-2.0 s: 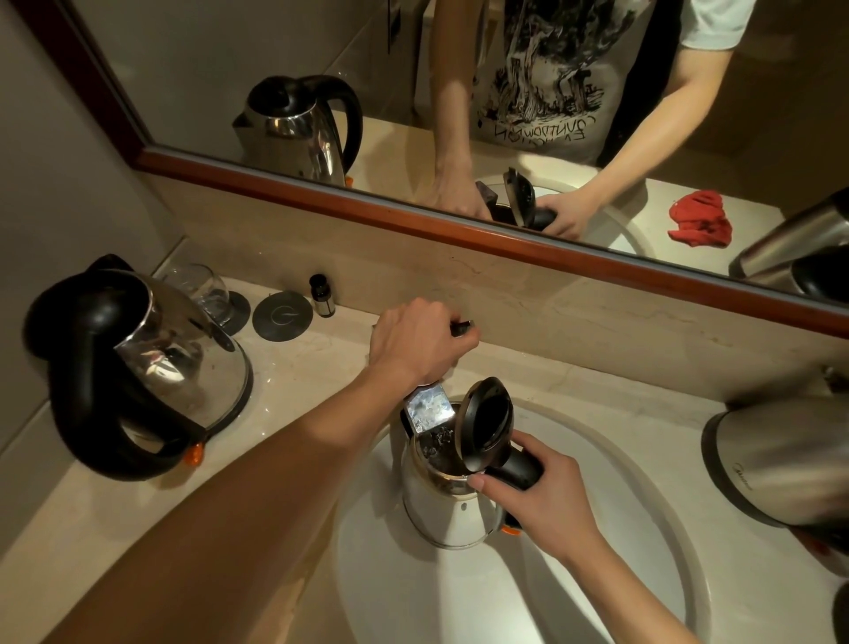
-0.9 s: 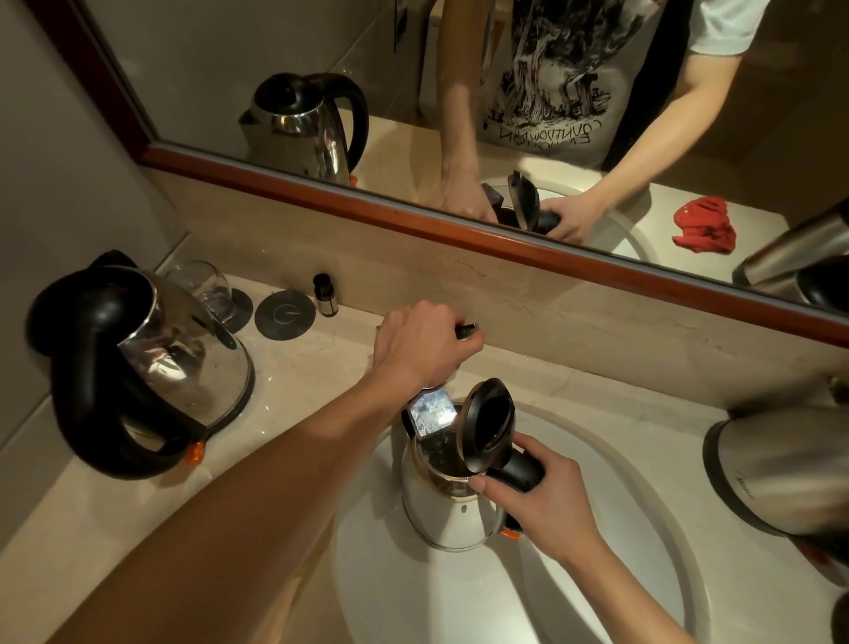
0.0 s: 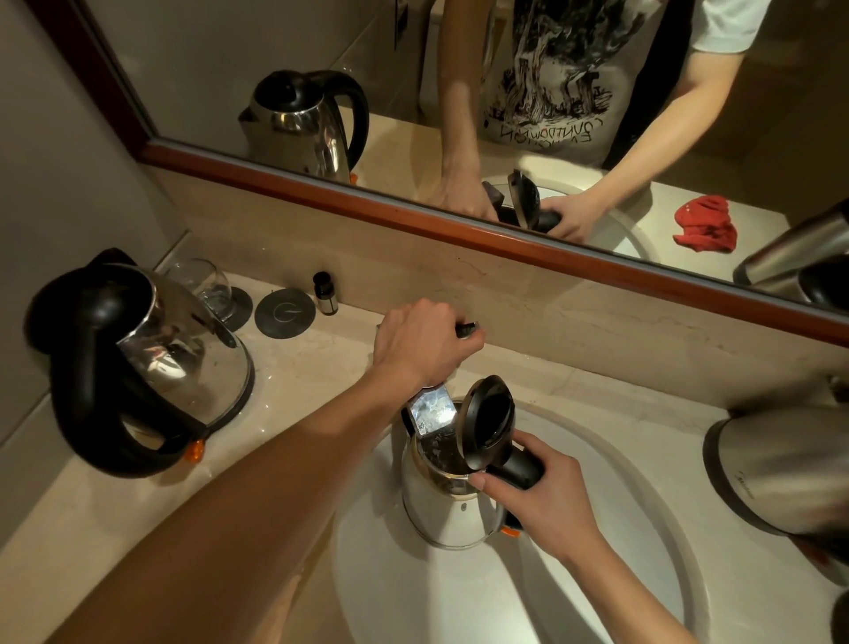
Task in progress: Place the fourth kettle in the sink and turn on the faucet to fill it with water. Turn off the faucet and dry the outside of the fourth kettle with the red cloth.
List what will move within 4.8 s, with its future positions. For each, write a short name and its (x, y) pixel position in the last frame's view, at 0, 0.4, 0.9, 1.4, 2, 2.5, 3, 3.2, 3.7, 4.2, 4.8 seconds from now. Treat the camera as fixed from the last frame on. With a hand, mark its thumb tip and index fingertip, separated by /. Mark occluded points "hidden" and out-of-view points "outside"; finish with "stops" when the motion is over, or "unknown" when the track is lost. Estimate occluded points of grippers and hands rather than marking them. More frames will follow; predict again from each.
shiny steel kettle with black handle: (458, 479) (459, 481) (458, 480) (459, 482) (457, 482) (457, 480) (460, 485) (460, 489) (482, 505) (613, 577) outside
chrome faucet handle: (463, 329) (463, 329) (464, 330) (464, 330) (464, 329) (465, 330) (461, 332) (460, 330) (442, 341) stops
left hand: (481, 320)/(452, 337) (482, 320)/(451, 339) (480, 321)/(449, 340) (479, 320)/(448, 340) (481, 319)/(451, 339) (481, 321)/(449, 341) (468, 333)/(443, 348) (467, 331)/(451, 341) (494, 358)/(487, 317) (656, 536)/(673, 460) outside
right hand: (473, 485)/(491, 433) (473, 486)/(490, 435) (473, 484)/(489, 433) (475, 486)/(491, 435) (474, 487)/(488, 434) (472, 482)/(486, 432) (479, 498)/(493, 450) (478, 507)/(494, 450) (488, 519)/(517, 460) (619, 592)/(667, 513) outside

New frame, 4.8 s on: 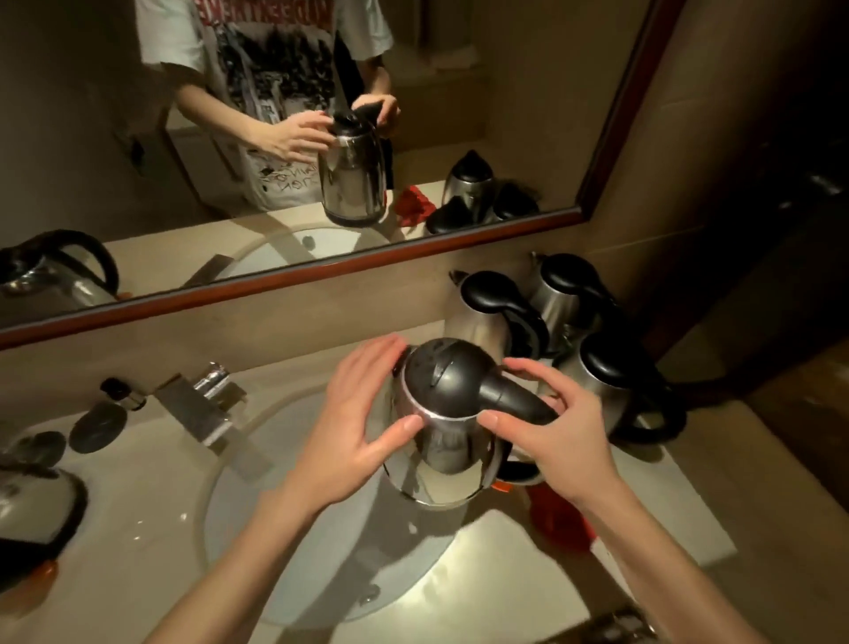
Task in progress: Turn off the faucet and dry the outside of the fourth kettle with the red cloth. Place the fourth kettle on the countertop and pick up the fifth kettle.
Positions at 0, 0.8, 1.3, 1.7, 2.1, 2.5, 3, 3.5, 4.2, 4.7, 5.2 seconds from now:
shiny steel kettle with black handle: (448, 422) (670, 484) (697, 504) (655, 461) (606, 443) (608, 418) (598, 443) (545, 423) (506, 402) (509, 405) (514, 405)
red cloth: (560, 518) (552, 504) (541, 463) (636, 461) (538, 492) (583, 454) (644, 400) (532, 543) (527, 488) (522, 501) (522, 501)
left hand: (421, 408)/(406, 340) (596, 543)/(574, 464) (565, 452)/(570, 451) (696, 522)/(652, 440) (564, 496)/(547, 469) (627, 483)/(585, 415) (678, 423)/(662, 376) (551, 559)/(564, 523) (558, 477)/(476, 418) (561, 463)/(481, 420) (482, 501)/(435, 442)
right hand: (484, 428)/(501, 368) (739, 498)/(782, 451) (777, 525)/(814, 482) (694, 481)/(733, 433) (679, 470)/(712, 413) (672, 447)/(706, 390) (683, 425)/(659, 408) (610, 404)/(617, 397) (547, 399)/(566, 367) (553, 401)/(568, 371) (488, 455)/(500, 410)

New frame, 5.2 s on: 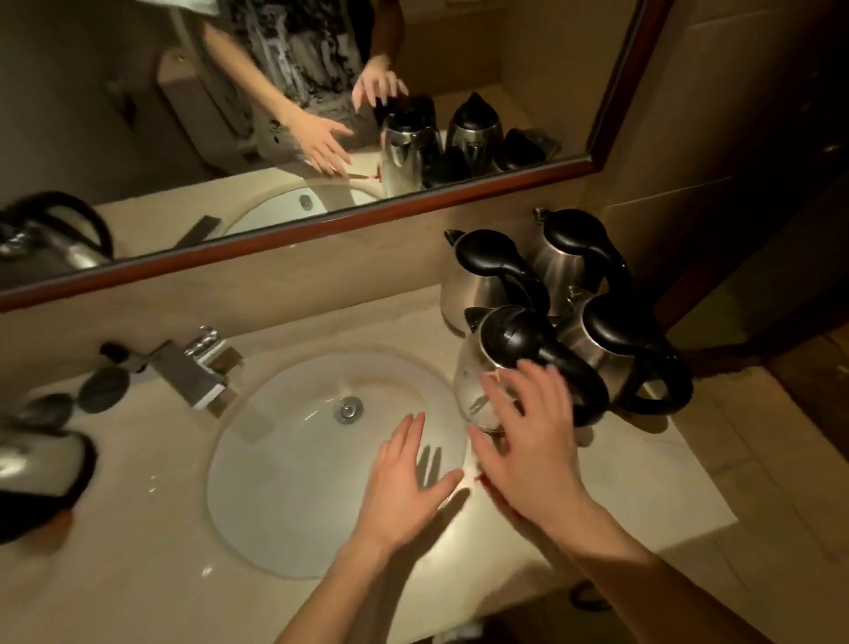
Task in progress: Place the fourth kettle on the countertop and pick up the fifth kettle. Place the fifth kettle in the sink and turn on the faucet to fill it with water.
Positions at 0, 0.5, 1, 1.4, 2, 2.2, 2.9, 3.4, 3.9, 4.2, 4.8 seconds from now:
steel kettle with black lid and handle: (37, 475) (37, 475) (37, 475) (31, 455) (33, 460) (42, 472) (209, 476) (299, 453) (306, 447) (304, 430) (300, 433)
left hand: (464, 468)/(422, 408) (108, 565)/(51, 504) outside outside outside outside (118, 465)/(75, 408) (259, 416)/(235, 367) (213, 347)/(212, 326) (225, 339)/(231, 328) (214, 322)/(225, 317)
right hand: (471, 423)/(486, 377) (206, 527)/(252, 452) outside outside outside outside (143, 502)/(187, 495) (277, 418)/(309, 449) (278, 433)/(305, 445) (271, 422)/(303, 430) (267, 422)/(301, 430)

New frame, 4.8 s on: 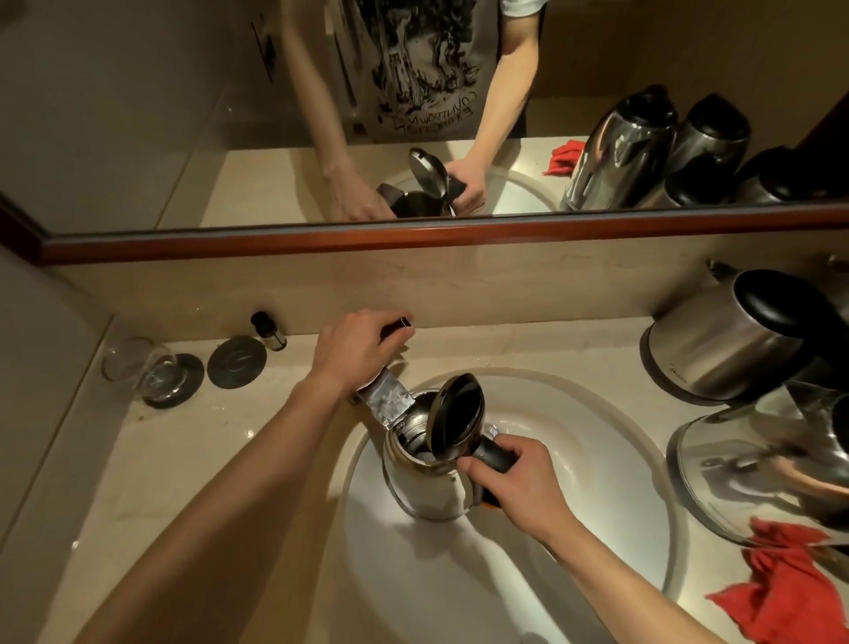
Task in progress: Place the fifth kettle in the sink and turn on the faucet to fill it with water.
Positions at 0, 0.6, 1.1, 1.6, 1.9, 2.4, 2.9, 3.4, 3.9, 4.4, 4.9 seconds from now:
left hand: (410, 320)/(413, 313) (413, 314)/(408, 325) (416, 313)/(409, 323) (415, 312)/(404, 333) (414, 311)/(404, 330) (415, 312)/(410, 325) (414, 311)/(411, 324) (411, 311)/(407, 326) (411, 308)/(407, 323) (412, 311)/(406, 328) (414, 311)/(401, 336)

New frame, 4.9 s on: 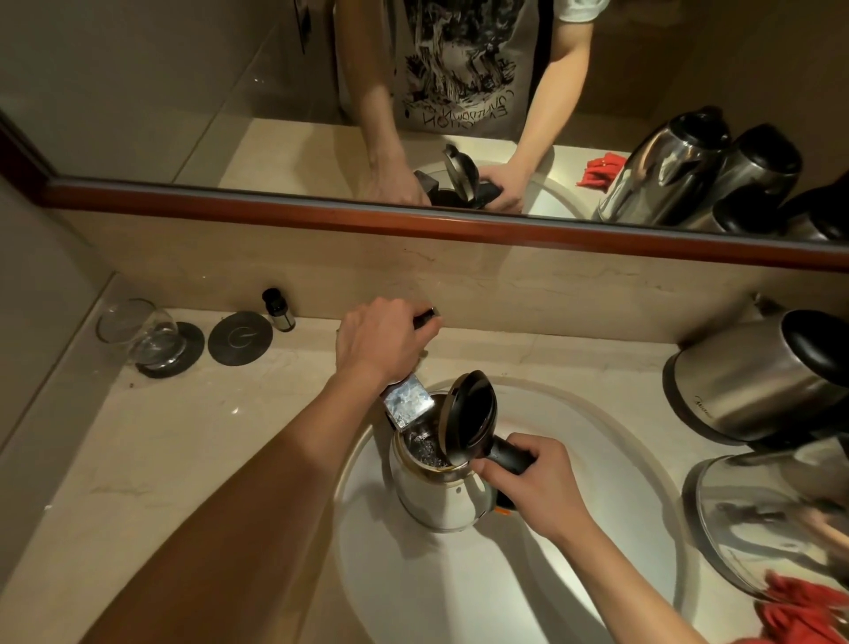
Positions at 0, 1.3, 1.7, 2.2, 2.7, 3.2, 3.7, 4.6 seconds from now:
left hand: (441, 308)/(423, 333) (442, 309)/(430, 325) stops

